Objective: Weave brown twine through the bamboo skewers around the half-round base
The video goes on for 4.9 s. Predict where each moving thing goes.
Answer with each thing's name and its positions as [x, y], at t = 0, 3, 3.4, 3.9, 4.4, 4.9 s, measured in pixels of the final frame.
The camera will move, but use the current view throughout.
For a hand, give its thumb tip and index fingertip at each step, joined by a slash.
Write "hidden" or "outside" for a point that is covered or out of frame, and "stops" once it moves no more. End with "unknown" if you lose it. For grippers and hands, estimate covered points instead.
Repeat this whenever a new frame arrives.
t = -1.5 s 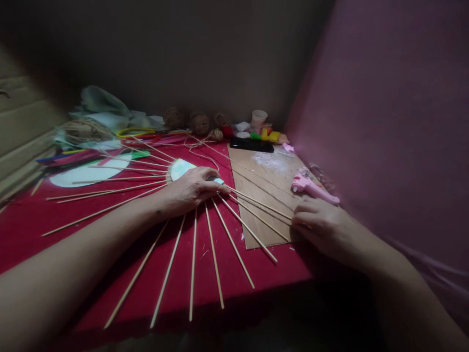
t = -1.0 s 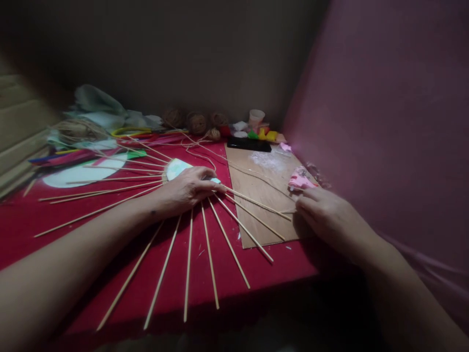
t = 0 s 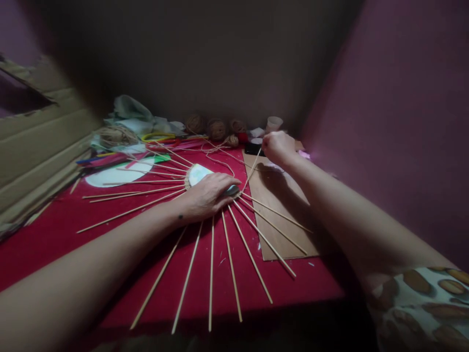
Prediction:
brown twine strand: [256, 160] [261, 168] [255, 178] [248, 179] [242, 168] [229, 174]
right hand: [267, 146]/[263, 147] [261, 188]/[250, 183] [262, 180]/[252, 176] [252, 190]/[244, 192] [249, 194]/[239, 194] [246, 192]/[238, 194]

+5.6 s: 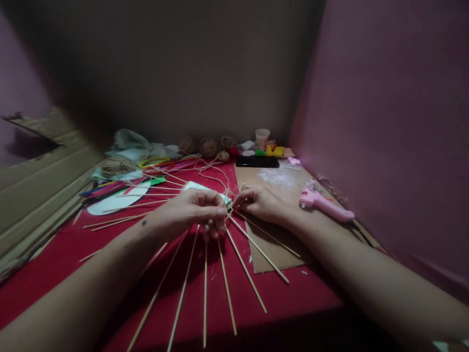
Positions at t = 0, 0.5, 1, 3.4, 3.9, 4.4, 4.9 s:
half-round base with bamboo skewers: [204, 196] [204, 195] [209, 199] [205, 203] [201, 204] stops
brown twine strand: [226, 202] [237, 211] [287, 254] [189, 206] [184, 209] [187, 216] hidden
left hand: [231, 212]/[225, 217] [247, 228]/[241, 233] [309, 298]/[311, 316] [191, 211]/[191, 218] [186, 210]/[187, 216] [183, 215]/[183, 218] unknown
right hand: [242, 205]/[234, 209] [248, 206]/[238, 213] [241, 213]/[241, 216] [238, 211]/[235, 212] [232, 219]/[222, 223] [225, 225]/[220, 224] [226, 225]/[221, 225]

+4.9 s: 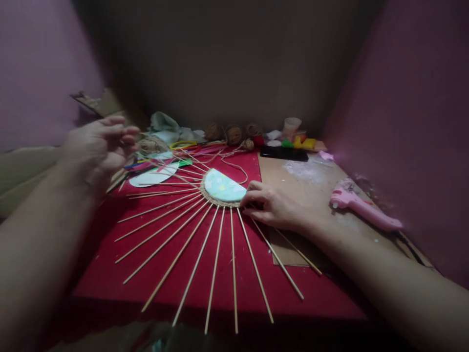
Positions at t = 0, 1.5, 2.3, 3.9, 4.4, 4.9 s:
brown twine strand: hidden [210, 230] [227, 248] hidden hidden [212, 210]
right hand: [246, 212]/[241, 211] [245, 212]/[233, 212] [248, 212]/[241, 212] [251, 214]/[243, 204] [250, 214]/[241, 203] [249, 214]/[238, 199]

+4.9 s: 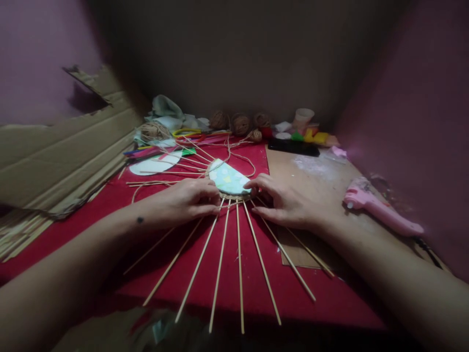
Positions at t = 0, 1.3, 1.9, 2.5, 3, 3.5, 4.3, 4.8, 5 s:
half-round base with bamboo skewers: [229, 181] [221, 180] [221, 182] [223, 182] [223, 181] [224, 180] [219, 180] stops
brown twine strand: [218, 202] [209, 199] hidden hidden [178, 166] [198, 183] [199, 186] [198, 189] [193, 193]
left hand: [223, 209]/[215, 211] [213, 204]/[207, 208] unknown
right hand: [257, 209]/[246, 192] [237, 203]/[229, 209] [236, 211]/[234, 219] [236, 211]/[235, 220] [237, 209]/[232, 216] [237, 208]/[231, 215] [234, 207]/[226, 208] [223, 201]/[216, 207] [223, 202]/[217, 209]

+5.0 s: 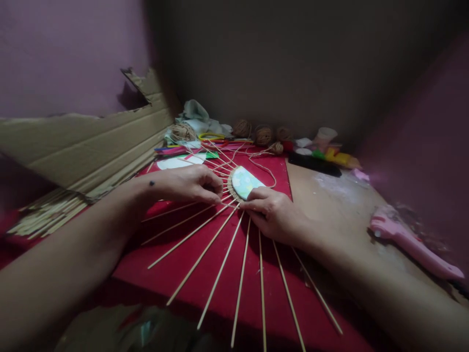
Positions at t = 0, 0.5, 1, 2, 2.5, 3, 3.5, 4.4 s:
brown twine strand: [221, 196] [214, 190] [212, 192] [206, 168] [204, 158] [216, 168] [220, 174] [217, 179]
left hand: [222, 202]/[212, 206] [213, 193]/[205, 200] [213, 193]/[204, 200] unknown
right hand: [248, 209]/[241, 214] [254, 213]/[241, 214] [246, 212]/[242, 217] [245, 214]/[243, 220] [248, 213]/[244, 218] [251, 208]/[243, 211] [235, 198]/[243, 170] [225, 179]/[229, 182]

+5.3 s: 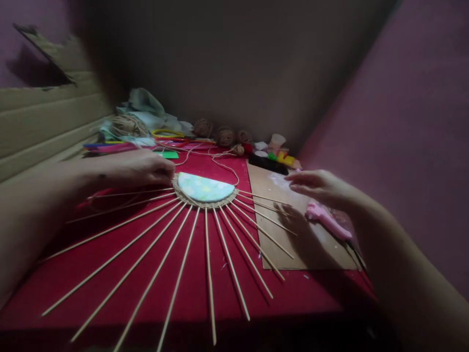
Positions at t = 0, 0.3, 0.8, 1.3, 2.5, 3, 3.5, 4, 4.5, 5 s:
half-round base with bamboo skewers: [204, 190] [206, 191] [195, 191] [195, 190] [196, 193] [194, 194] [195, 193] stops
brown twine strand: [173, 176] [176, 175] [173, 174] [165, 175] hidden hidden [100, 221] [173, 146] [155, 131] hidden
left hand: [172, 181]/[166, 185] [174, 182]/[168, 184] [174, 180]/[170, 182] [164, 176]/[159, 177] unknown
right hand: [289, 186]/[281, 182] [254, 193]/[245, 191] [204, 202]/[199, 204] [201, 207]/[199, 208] [203, 214]/[195, 220] [201, 216]/[196, 220] [200, 214]/[195, 220] [201, 213]/[193, 217] stops

